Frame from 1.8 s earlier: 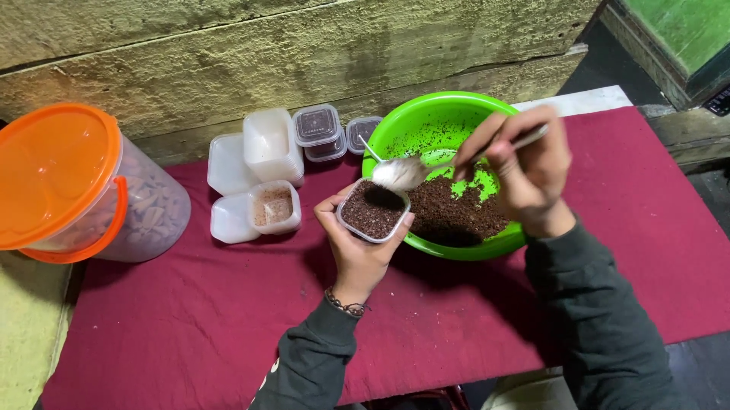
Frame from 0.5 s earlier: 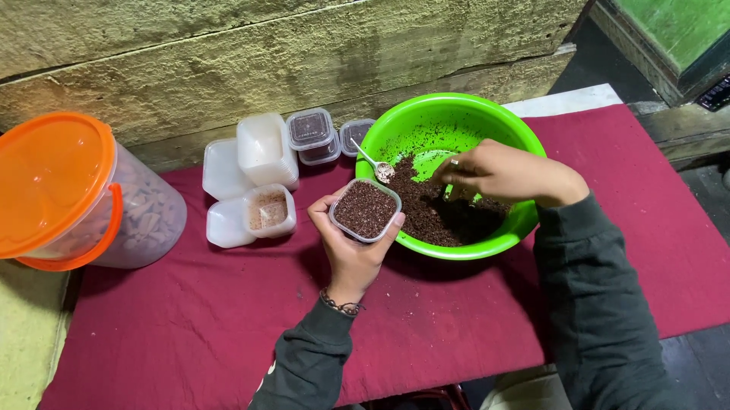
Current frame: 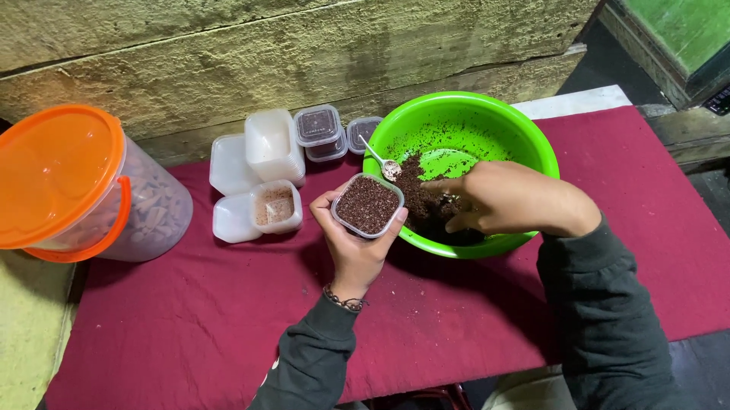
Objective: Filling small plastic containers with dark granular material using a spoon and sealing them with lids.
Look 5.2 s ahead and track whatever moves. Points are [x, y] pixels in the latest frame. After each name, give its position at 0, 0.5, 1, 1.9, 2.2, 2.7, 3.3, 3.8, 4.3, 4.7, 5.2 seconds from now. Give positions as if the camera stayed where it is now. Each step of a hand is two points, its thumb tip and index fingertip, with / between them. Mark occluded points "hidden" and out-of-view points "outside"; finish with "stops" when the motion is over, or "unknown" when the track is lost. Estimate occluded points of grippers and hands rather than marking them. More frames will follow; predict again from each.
large metal spoon: [447, 203] [448, 189] [431, 232] [428, 227] stops
small clear container of dark granules: [368, 206] [368, 206] [345, 205] [399, 235] [419, 323] [403, 313] [397, 298] stops
small stack of translucent square lids: [235, 219] [235, 219] [235, 219] [235, 219] [235, 219] [235, 219] [235, 219] [235, 219] [235, 220] [237, 218] [217, 245]
left hand: [407, 212]/[343, 195] [407, 212]/[343, 195] [388, 204]/[320, 197] [429, 259]/[384, 207] [448, 362]/[406, 284] [417, 349]/[391, 288] [403, 333]/[374, 271] [250, 256]/[244, 240] [260, 246]/[237, 215] [260, 239]/[238, 217] [241, 260]/[211, 244]
right hand: [445, 240]/[449, 211] [457, 195]/[446, 175] [426, 258]/[431, 220] [436, 268]/[418, 168] [450, 357]/[442, 255] [426, 332]/[418, 271] [415, 324]/[406, 263] [424, 321]/[410, 262] [426, 312]/[410, 262] stops

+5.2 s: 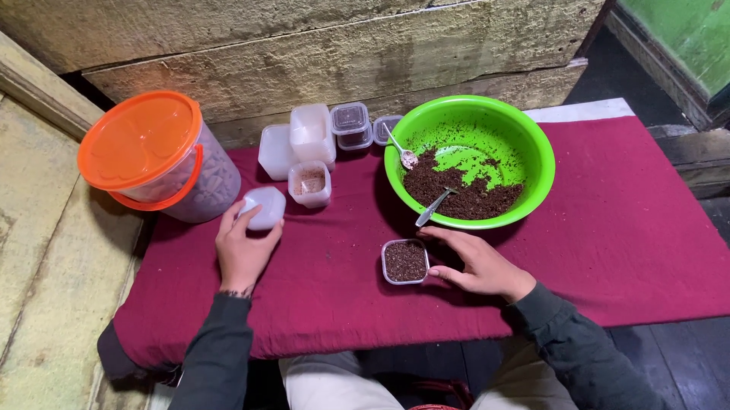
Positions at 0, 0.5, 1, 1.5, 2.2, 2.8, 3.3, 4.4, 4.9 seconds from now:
clear square lid: hidden hidden hidden hidden hidden hidden [427, 276] [408, 258] [407, 259]
small stack of translucent square lids: [262, 208] [362, 288] [434, 313] [427, 307] stops
left hand: [280, 223]/[258, 207] [365, 322]/[358, 290] [429, 344]/[433, 314] [412, 330]/[413, 313] [415, 333]/[414, 326] [407, 317]/[414, 317] [406, 273]/[411, 275] [399, 260]/[391, 236] [399, 289]/[393, 240]
right hand: [430, 271]/[420, 229] [439, 276]/[429, 239] [459, 345]/[444, 305] [444, 340]/[441, 305] [454, 335]/[445, 323] [459, 323]/[450, 313] [454, 277]/[449, 270] [424, 281]/[422, 251] [424, 276]/[418, 246]

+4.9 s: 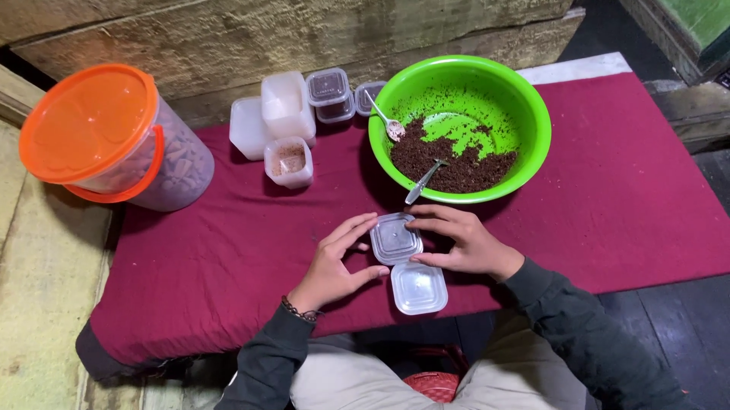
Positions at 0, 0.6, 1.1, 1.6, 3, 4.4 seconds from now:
small clear container of dark granules: [396, 240] [396, 240] [396, 240] [396, 240] [396, 240] [394, 205]
clear square lid: [396, 238] [396, 232] [397, 233] [398, 234] [397, 232] [394, 201]
left hand: [388, 270]/[379, 219] [387, 260]/[381, 215] [390, 255]/[382, 217] [393, 257]/[390, 222] [395, 255]/[398, 238] [387, 232]/[372, 174]
right hand: [414, 255]/[407, 224] [413, 252]/[406, 219] [415, 255]/[409, 222] [413, 255]/[404, 226] [412, 251]/[403, 238] [406, 222]/[399, 164]

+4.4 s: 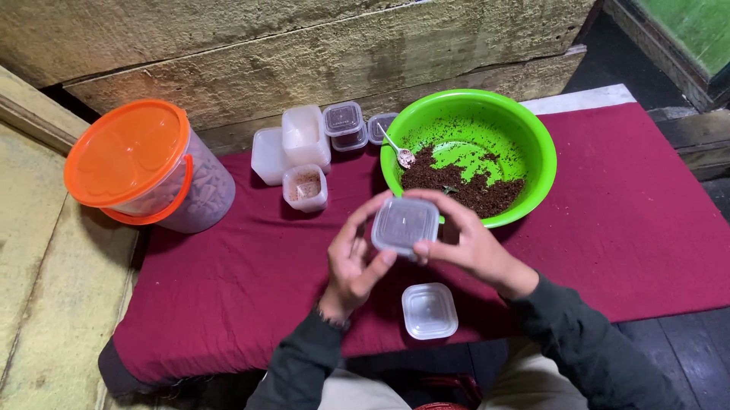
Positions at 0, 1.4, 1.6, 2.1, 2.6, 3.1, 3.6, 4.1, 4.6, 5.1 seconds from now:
small clear container of dark granules: [405, 230] [415, 185] [415, 187] [420, 177] [418, 189] stops
clear square lid: [405, 225] [415, 182] [415, 184] [420, 173] [418, 187] stops
left hand: [399, 256]/[384, 201] [424, 210]/[389, 160] [425, 211]/[390, 160] [412, 195]/[372, 150] [423, 211]/[389, 161] [418, 215]/[392, 162] [416, 216]/[392, 161] [415, 220]/[388, 159] [425, 216]/[390, 159] [409, 209]/[394, 163]
right hand: [417, 246]/[410, 191] [439, 181]/[427, 151] [448, 170]/[428, 149] [442, 178]/[433, 145] [416, 222]/[427, 153] [426, 211]/[428, 155] [433, 194]/[426, 163] [440, 187]/[435, 163] [429, 193]/[427, 160] [435, 190]/[430, 158]

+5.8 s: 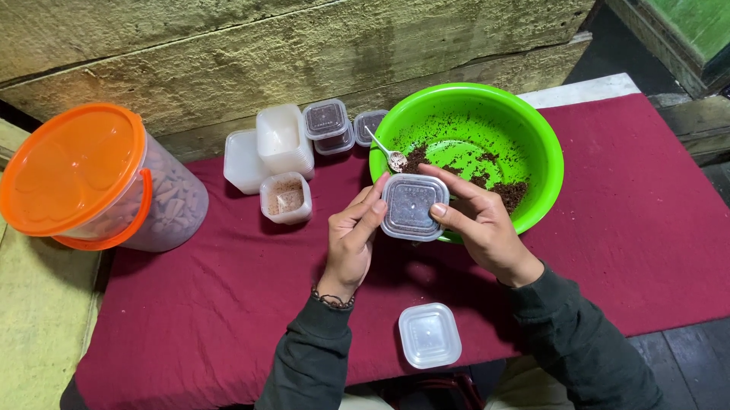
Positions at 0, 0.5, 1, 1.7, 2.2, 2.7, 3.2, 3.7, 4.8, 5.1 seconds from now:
small clear container of dark granules: [413, 210] [404, 224] [400, 228] [410, 213] [414, 218] [424, 233] [431, 238] [421, 226] [568, 277] [624, 267]
clear square lid: [413, 207] [404, 223] [400, 226] [410, 210] [414, 215] [424, 231] [431, 235] [421, 224] [571, 275] [628, 264]
left hand: [383, 205]/[384, 175] [378, 195]/[385, 183] [376, 195]/[382, 195] [426, 233]/[385, 207] [425, 238]/[393, 206] [432, 258]/[411, 211] [440, 263]/[419, 217] [432, 249]/[404, 204] [553, 315]/[540, 240] [595, 292]/[602, 228]
right hand: [434, 209]/[427, 167] [423, 224]/[412, 184] [418, 229]/[406, 188] [438, 201]/[430, 179] [443, 203]/[440, 188] [443, 218]/[429, 190] [440, 194]/[439, 199] [435, 225]/[423, 176] [586, 305]/[588, 260] [626, 287]/[641, 242]

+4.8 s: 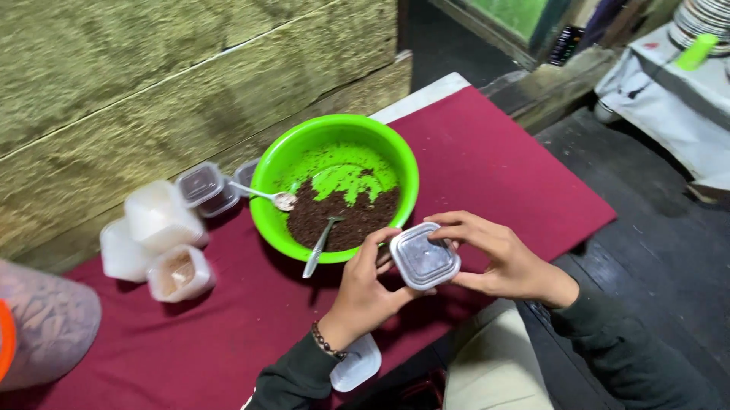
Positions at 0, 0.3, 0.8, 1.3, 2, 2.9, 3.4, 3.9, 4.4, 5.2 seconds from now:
small clear container of dark granules: [423, 259] [468, 233] [484, 188] [482, 182] stops
clear square lid: [424, 256] [470, 229] [486, 185] [483, 179] stops
small stack of translucent square lids: [355, 363] [355, 363] [355, 363] [355, 363] [355, 363] [355, 363] [353, 353] [348, 350] [171, 340] [171, 340]
left hand: [431, 293]/[401, 233] [463, 260]/[448, 206] [485, 211]/[463, 170] [484, 204]/[461, 168] [484, 205]/[461, 167] [441, 328]/[426, 280] [374, 385]/[362, 329] [365, 379]/[353, 331] [197, 347]/[165, 329] [196, 348]/[164, 329]
right hand: [443, 277]/[430, 239] [478, 248]/[472, 208] [497, 202]/[492, 169] [499, 193]/[488, 163] [496, 194]/[486, 165] [494, 202]/[490, 169] [474, 203]/[474, 172] [464, 213]/[465, 180] [460, 221]/[454, 201] [222, 354]/[184, 340]

